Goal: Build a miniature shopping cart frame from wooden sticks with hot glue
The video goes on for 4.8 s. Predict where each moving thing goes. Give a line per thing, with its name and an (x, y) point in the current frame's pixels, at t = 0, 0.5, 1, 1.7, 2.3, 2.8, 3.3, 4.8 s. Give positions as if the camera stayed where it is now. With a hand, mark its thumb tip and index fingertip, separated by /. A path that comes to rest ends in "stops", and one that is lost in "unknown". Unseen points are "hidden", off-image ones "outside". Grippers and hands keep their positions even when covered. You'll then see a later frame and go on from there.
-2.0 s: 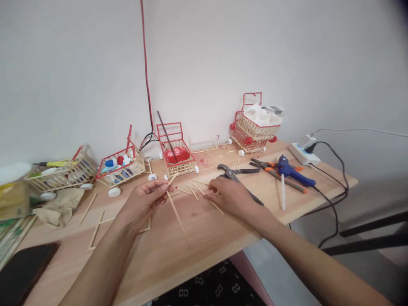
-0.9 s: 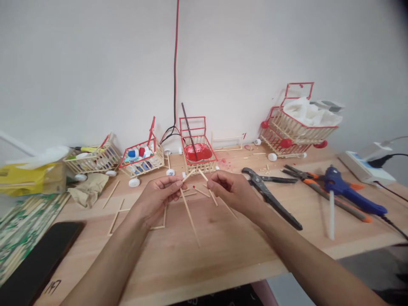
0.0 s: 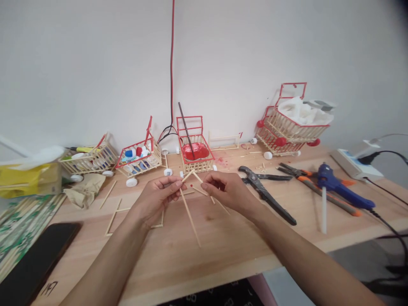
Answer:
long wooden stick: (190, 217) (190, 217) (191, 217) (190, 215) (189, 214) (189, 214) (187, 211) (180, 214)
long wooden stick: (212, 194) (215, 192) (214, 192) (214, 194) (215, 191) (214, 193) (212, 195) (205, 201)

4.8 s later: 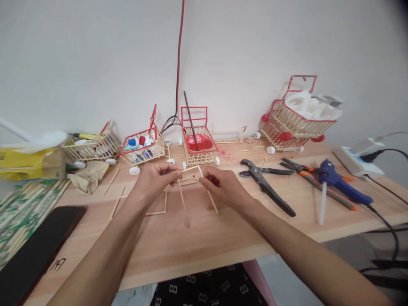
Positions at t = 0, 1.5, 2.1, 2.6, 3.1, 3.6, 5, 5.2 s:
left hand: (184, 173)/(184, 173) (182, 173)/(183, 175) (182, 174)/(182, 175) (182, 173)/(182, 175) (179, 163)/(182, 173) (183, 173)/(184, 173) stops

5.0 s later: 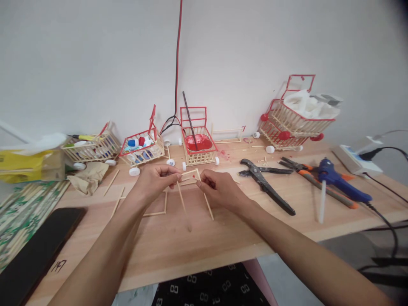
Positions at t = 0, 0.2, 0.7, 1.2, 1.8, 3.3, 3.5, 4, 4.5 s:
long wooden stick: (183, 203) (183, 204) (183, 208) (182, 211) (181, 208) (174, 207) stops
short wooden stick: (187, 172) (188, 173) (188, 178) (188, 180) (186, 180) stops
left hand: (183, 176)/(183, 176) (184, 176)/(182, 178) (182, 179)/(186, 180) (179, 183)/(184, 184) (174, 182)/(179, 182) (167, 181)/(176, 182) (166, 182)/(174, 182) (171, 180)/(174, 182) (174, 183)/(176, 185)

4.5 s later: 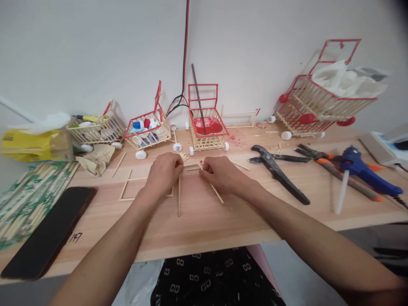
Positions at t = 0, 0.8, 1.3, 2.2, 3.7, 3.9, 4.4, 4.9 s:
long wooden stick: (179, 192) (190, 188) (158, 164) (181, 198) (146, 183) (145, 183) (144, 182) (158, 196)
long wooden stick: (212, 184) (221, 170) (244, 173) (229, 193) stops
short wooden stick: (190, 166) (194, 155) (149, 116) (189, 153) hidden hidden hidden (191, 151)
left hand: (180, 167)/(182, 169) (189, 161)/(186, 162) (159, 133)/(155, 132) (191, 161)/(189, 159) (147, 143)/(141, 145) (147, 143)/(141, 145) (144, 143)/(140, 145) (181, 164)/(176, 157)
right hand: (204, 171)/(207, 174) (215, 156)/(218, 163) (236, 161)/(239, 168) (195, 161)/(191, 160) (192, 161)/(192, 163) (190, 160)/(191, 161) (190, 164)/(189, 166) (189, 152)/(195, 156)

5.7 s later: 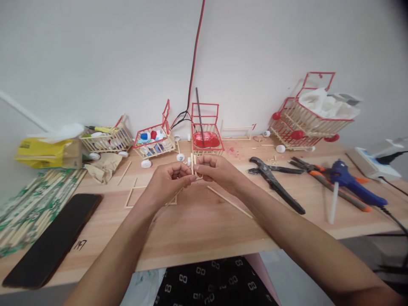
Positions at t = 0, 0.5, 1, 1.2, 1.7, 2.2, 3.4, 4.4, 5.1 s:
long wooden stick: (168, 201) (168, 206) (169, 199) (167, 195) (162, 189) (170, 189) (189, 188) (192, 192) (198, 198)
short wooden stick: (193, 164) (192, 166) (196, 164) (196, 164) (200, 166) (203, 167) (230, 171) (240, 190) (240, 190)
blue hot glue gun: (349, 182) (349, 182) (349, 182) (349, 182) (349, 182) (349, 182) (349, 182) (352, 179) (308, 180)
left hand: (198, 178)/(192, 178) (199, 181)/(192, 184) (195, 179)/(193, 182) (188, 170)/(187, 175) (182, 166)/(181, 159) (185, 167)/(186, 161) (201, 170)/(199, 169) (204, 172)/(201, 169) (213, 179)/(211, 176)
right hand: (192, 167)/(197, 170) (192, 169)/(194, 168) (194, 167)/(198, 170) (195, 167)/(199, 169) (197, 171)/(197, 174) (207, 170)/(207, 173) (235, 175)/(234, 179) (372, 183)/(377, 175) unknown

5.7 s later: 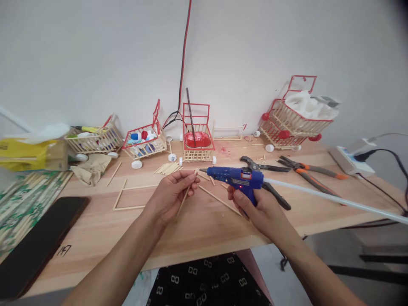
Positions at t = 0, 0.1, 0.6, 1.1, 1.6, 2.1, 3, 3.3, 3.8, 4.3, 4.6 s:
long wooden stick: (186, 196) (185, 196) (185, 196) (185, 195) (185, 195) (185, 188) (185, 187) (187, 188) (183, 187) stops
short wooden stick: (230, 188) (230, 188) (230, 188) (230, 188) (230, 188) (230, 188) (230, 188) (226, 185) (201, 164) (200, 167) (200, 167)
blue hot glue gun: (241, 179) (240, 180) (239, 178) (239, 179) (240, 179) (259, 170) (331, 176) stops
left hand: (201, 176)/(198, 176) (200, 176)/(198, 176) (199, 176)/(197, 176) (198, 176)/(197, 176) (199, 177)/(197, 177) (196, 173)/(194, 176) (194, 174)/(191, 172) (197, 175)/(192, 173) (193, 173)/(189, 169) (194, 174)/(191, 170) (195, 174)/(192, 171)
right hand: (234, 191)/(229, 193) (233, 191)/(228, 193) (231, 190)/(228, 194) (232, 190)/(228, 192) (231, 190)/(227, 190) (265, 181)/(263, 164) (273, 178)/(271, 177) (232, 184)/(233, 188) (208, 167)/(205, 168) (208, 169)/(206, 173) (208, 169)/(207, 173)

